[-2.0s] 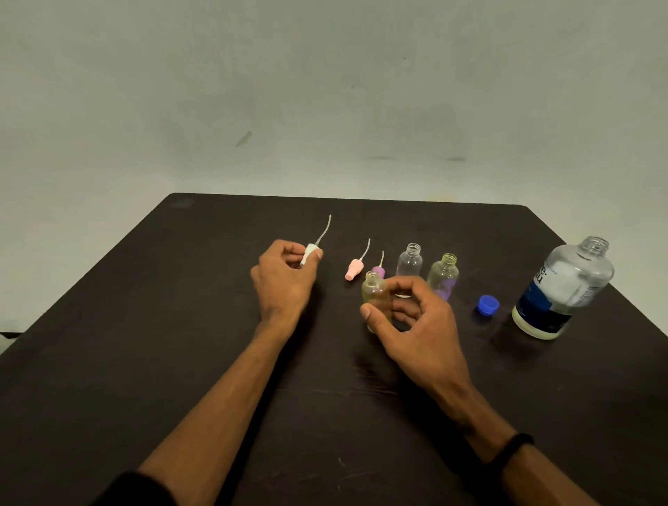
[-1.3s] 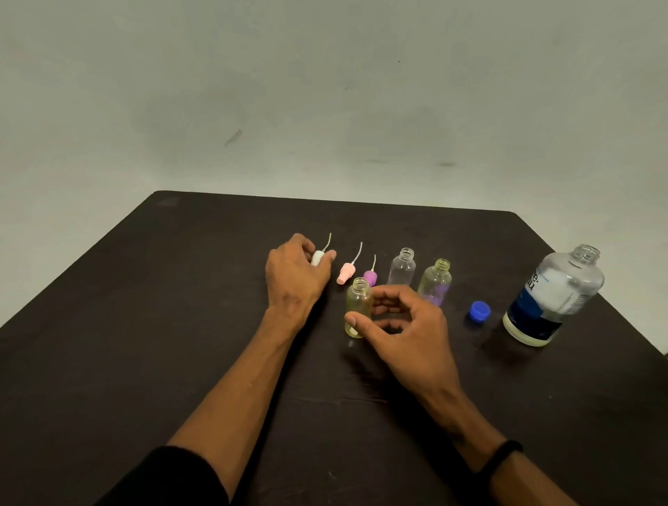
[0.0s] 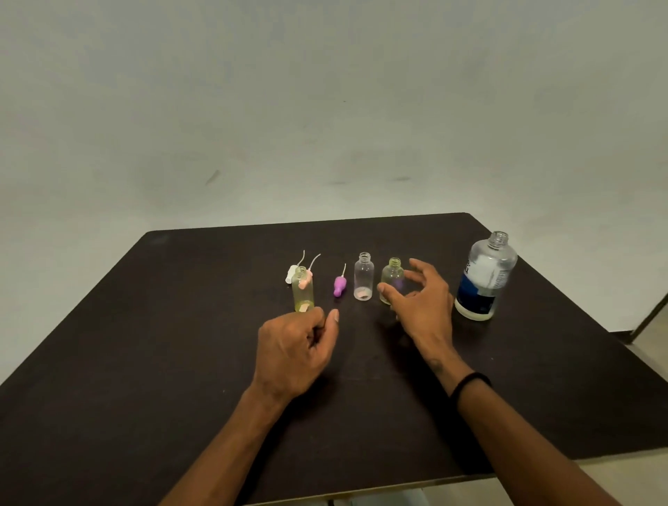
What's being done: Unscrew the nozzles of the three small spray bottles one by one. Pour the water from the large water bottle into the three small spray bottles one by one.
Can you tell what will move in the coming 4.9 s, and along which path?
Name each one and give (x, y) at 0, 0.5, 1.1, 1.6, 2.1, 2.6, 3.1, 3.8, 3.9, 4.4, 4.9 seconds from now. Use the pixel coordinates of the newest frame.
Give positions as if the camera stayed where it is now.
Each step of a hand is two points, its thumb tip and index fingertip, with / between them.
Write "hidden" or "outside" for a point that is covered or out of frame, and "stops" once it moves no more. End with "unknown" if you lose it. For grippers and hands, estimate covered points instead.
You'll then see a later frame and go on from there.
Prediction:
small yellow bottle with purple label: (391, 280) (382, 308) (384, 301) (382, 295) (384, 307) (387, 307) stops
large water bottle: (485, 276) (485, 276) (484, 275) (451, 267) (444, 281) (438, 286) (439, 284) (441, 281) stops
left hand: (332, 311)/(314, 341) (384, 327)/(382, 291) (387, 311)/(381, 280) (389, 302)/(376, 276) (390, 317)/(378, 284) (393, 317)/(384, 282) stops
right hand: (377, 284)/(411, 256) (373, 320)/(393, 296) (459, 277)/(506, 257) (431, 285)/(461, 247) (431, 302)/(450, 258) (429, 308)/(440, 261) (433, 307)/(443, 257) (436, 306)/(444, 257) stops

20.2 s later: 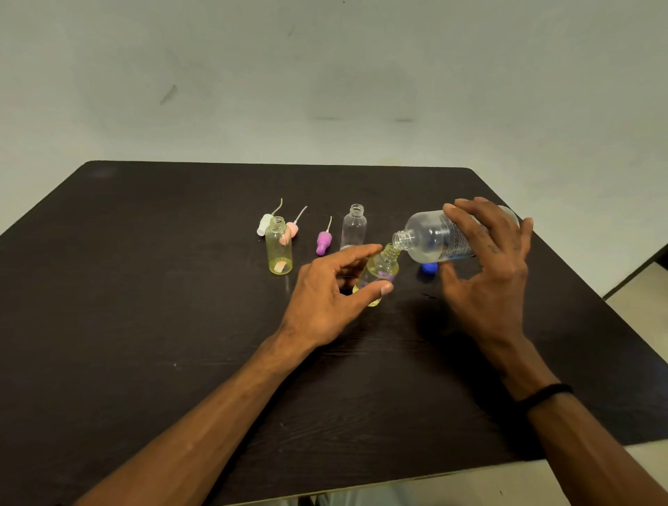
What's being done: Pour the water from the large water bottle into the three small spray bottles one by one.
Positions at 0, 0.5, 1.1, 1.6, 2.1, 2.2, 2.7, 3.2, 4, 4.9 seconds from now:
small yellow bottle with purple label: (379, 273) (378, 273) (379, 272) (379, 272) (379, 272) (379, 273) (379, 273) (379, 272) (378, 266) (437, 220)
large water bottle: (451, 235) (451, 234) (452, 233) (452, 233) (452, 233) (452, 233) (452, 233) (451, 233) (441, 238) (498, 227)
left hand: (389, 286)/(378, 244) (388, 284)/(378, 242) (389, 283)/(378, 242) (389, 283)/(378, 241) (387, 284)/(377, 243) (387, 283)/(377, 243) (388, 283)/(377, 242) (387, 284)/(377, 243) (386, 277)/(374, 234) (446, 228)/(440, 194)
right hand: (447, 263)/(454, 207) (448, 262)/(452, 207) (448, 260)/(453, 206) (447, 260)/(452, 205) (447, 260)/(451, 206) (446, 260)/(451, 205) (446, 260)/(451, 204) (446, 260)/(452, 205) (432, 265)/(450, 210) (468, 234)/(521, 210)

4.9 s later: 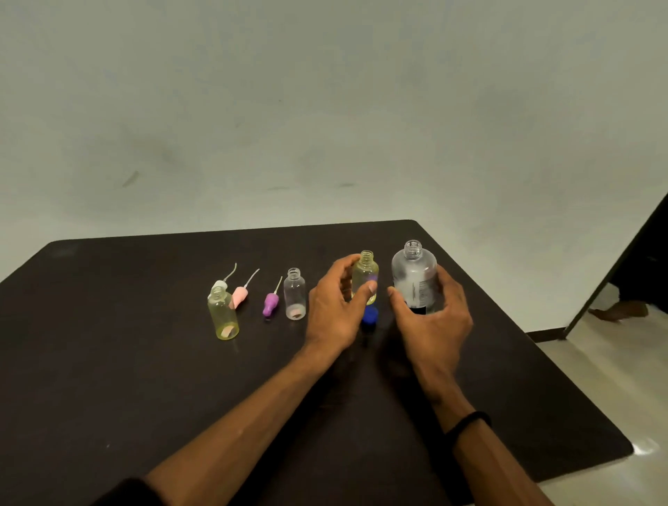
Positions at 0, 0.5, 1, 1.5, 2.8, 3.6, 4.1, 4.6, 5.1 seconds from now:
small clear bottle: (295, 294) (295, 294) (295, 294) (295, 294) (340, 310) (340, 316) stops
large water bottle: (416, 280) (413, 279) (412, 279) (407, 281) (397, 285) (400, 284) stops
left hand: (373, 284)/(364, 254) (368, 281)/(354, 258) (360, 294)/(336, 267) (303, 300)/(268, 273) (344, 323)/(336, 293) (345, 325)/(337, 296) stops
right hand: (392, 288)/(434, 264) (390, 289)/(434, 264) (388, 290)/(430, 266) (381, 294)/(424, 266) (391, 310)/(405, 261) (398, 310)/(401, 260) stops

